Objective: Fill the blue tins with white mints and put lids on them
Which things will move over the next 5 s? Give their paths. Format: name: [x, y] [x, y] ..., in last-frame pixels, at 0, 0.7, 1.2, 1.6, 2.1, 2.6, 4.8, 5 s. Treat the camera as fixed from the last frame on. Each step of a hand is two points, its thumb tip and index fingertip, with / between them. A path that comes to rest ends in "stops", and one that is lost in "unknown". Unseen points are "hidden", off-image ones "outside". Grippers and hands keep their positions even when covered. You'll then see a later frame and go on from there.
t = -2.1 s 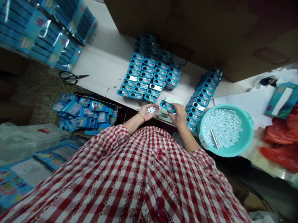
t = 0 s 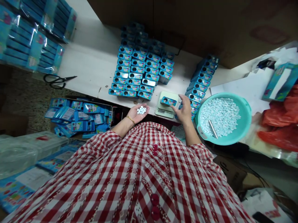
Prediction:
blue mint tin: [169, 101] [179, 54] stops
blue mint tin: [186, 119] [186, 119] [186, 119] [183, 118] [167, 102] [168, 101] [172, 98] [172, 100]
handful of white mints: [142, 110] [132, 111] [132, 108] [141, 111] [139, 114] [141, 112] [160, 103] [161, 102]
left hand: [141, 105]/[145, 103] [131, 106]/[133, 102] [131, 103]/[133, 100] [141, 106]/[144, 105] [140, 108]/[143, 107] [142, 107]/[146, 105] [164, 96]/[167, 96] [164, 96]/[166, 96]
right hand: [172, 104]/[177, 94] [184, 56]/[184, 49] [195, 102]/[196, 100] [185, 123]/[182, 120] [168, 105]/[166, 106] [181, 103]/[179, 99] [166, 108]/[158, 103] [169, 106]/[164, 101]

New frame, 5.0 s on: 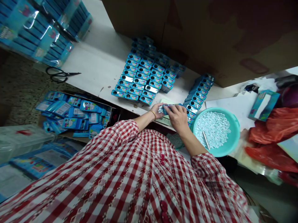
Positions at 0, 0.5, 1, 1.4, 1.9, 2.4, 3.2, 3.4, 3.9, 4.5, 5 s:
blue mint tin: [172, 108] [170, 107] [169, 109] [169, 109] [169, 109] [169, 109] [169, 109] [168, 108] [164, 109] [169, 110] [170, 111]
handful of white mints: [161, 109] [148, 110] [142, 118] [139, 120] [142, 123] [149, 117] [150, 113] [151, 112] [152, 109] [153, 111] [143, 116]
left hand: [164, 104]/[166, 104] [149, 105]/[152, 105] [144, 113]/[146, 113] [140, 115]/[143, 114] [145, 118]/[148, 118] [151, 112]/[155, 111] [163, 106]/[165, 107] [149, 107]/[153, 107] [153, 103]/[158, 102] [153, 106]/[157, 106] [144, 114]/[146, 111]
right hand: [169, 114]/[164, 108] [170, 109]/[175, 106] [152, 130]/[148, 127] [144, 132]/[141, 132] [145, 128]/[142, 125] [172, 118]/[170, 114] [174, 118]/[180, 109] [171, 113]/[171, 106] [164, 113]/[160, 107] [171, 114]/[172, 108] [167, 121]/[167, 115]

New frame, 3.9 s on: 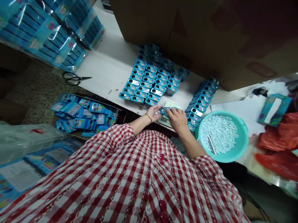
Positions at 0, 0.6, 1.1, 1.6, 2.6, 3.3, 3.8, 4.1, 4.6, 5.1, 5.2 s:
blue mint tin: [169, 111] [174, 112] [175, 113] [175, 113] [188, 96] [187, 82] stops
blue mint tin: [191, 127] [191, 127] [191, 127] [191, 127] [191, 127] [191, 127] [175, 117] [174, 113] stops
handful of white mints: [157, 111] [158, 113] [148, 118] [148, 119] [147, 120] [144, 118] [148, 118] [148, 120] hidden hidden hidden
left hand: [158, 105]/[163, 105] [158, 108]/[161, 108] [149, 116]/[151, 114] [151, 127]/[155, 122] [148, 120]/[150, 116] [146, 116]/[148, 112] [150, 117]/[152, 113] [150, 119]/[152, 116] [147, 127]/[152, 120] [152, 125]/[155, 121] [153, 123]/[156, 120]
right hand: [169, 116]/[165, 110] [175, 116]/[176, 110] [172, 123]/[172, 117] [149, 128]/[147, 126] [188, 101]/[191, 94] [191, 121]/[192, 118] [178, 121]/[175, 120] [165, 118]/[163, 115] [147, 127]/[146, 127] [159, 123]/[158, 122] [165, 120]/[164, 119]

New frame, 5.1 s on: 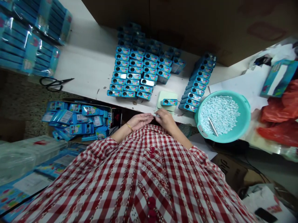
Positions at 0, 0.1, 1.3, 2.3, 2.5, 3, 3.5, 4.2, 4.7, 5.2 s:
left hand: [148, 119]/[151, 115] [149, 117]/[151, 114] [148, 114]/[150, 109] [160, 108]/[163, 111] [156, 113]/[161, 115] [149, 105]/[151, 105] [144, 105]/[146, 104] [143, 106]/[145, 105] [142, 106]/[144, 106] [144, 104]/[145, 104]
right hand: [155, 115]/[154, 115] [161, 111]/[159, 110] [187, 109]/[183, 107] [159, 119]/[156, 118] [154, 122]/[152, 122] [177, 104]/[175, 101] [204, 124]/[204, 122] [215, 116]/[214, 114] [175, 102]/[173, 101] [181, 107]/[181, 99]

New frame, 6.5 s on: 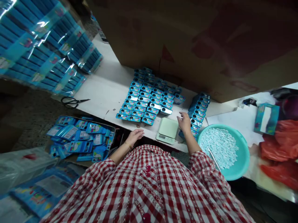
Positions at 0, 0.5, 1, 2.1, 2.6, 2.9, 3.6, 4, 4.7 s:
blue mint tin: [191, 134] [191, 134] [192, 137] [171, 131] [174, 131] stops
left hand: [144, 131]/[143, 131] [158, 132]/[157, 129] unknown
right hand: [178, 117]/[178, 113] [177, 136]/[178, 130] [190, 140]/[189, 134] [176, 133]/[172, 133] [190, 137]/[190, 133] [194, 139]/[195, 134] [176, 136]/[179, 129] [197, 144]/[201, 140] [192, 140]/[191, 138]

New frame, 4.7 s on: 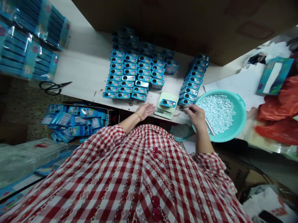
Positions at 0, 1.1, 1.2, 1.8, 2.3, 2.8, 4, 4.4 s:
left hand: [149, 103]/[153, 105] [145, 105]/[148, 107] [145, 105]/[148, 107] [146, 105]/[149, 106] [146, 105]/[149, 107] [143, 106]/[146, 107] [135, 105]/[138, 106] [143, 103]/[145, 104]
right hand: [186, 109]/[185, 108] [172, 104]/[171, 103] [170, 103]/[169, 102] [198, 123]/[197, 122] [187, 107]/[185, 106] [186, 102]/[184, 100] [169, 97]/[169, 93] [186, 107]/[185, 107]

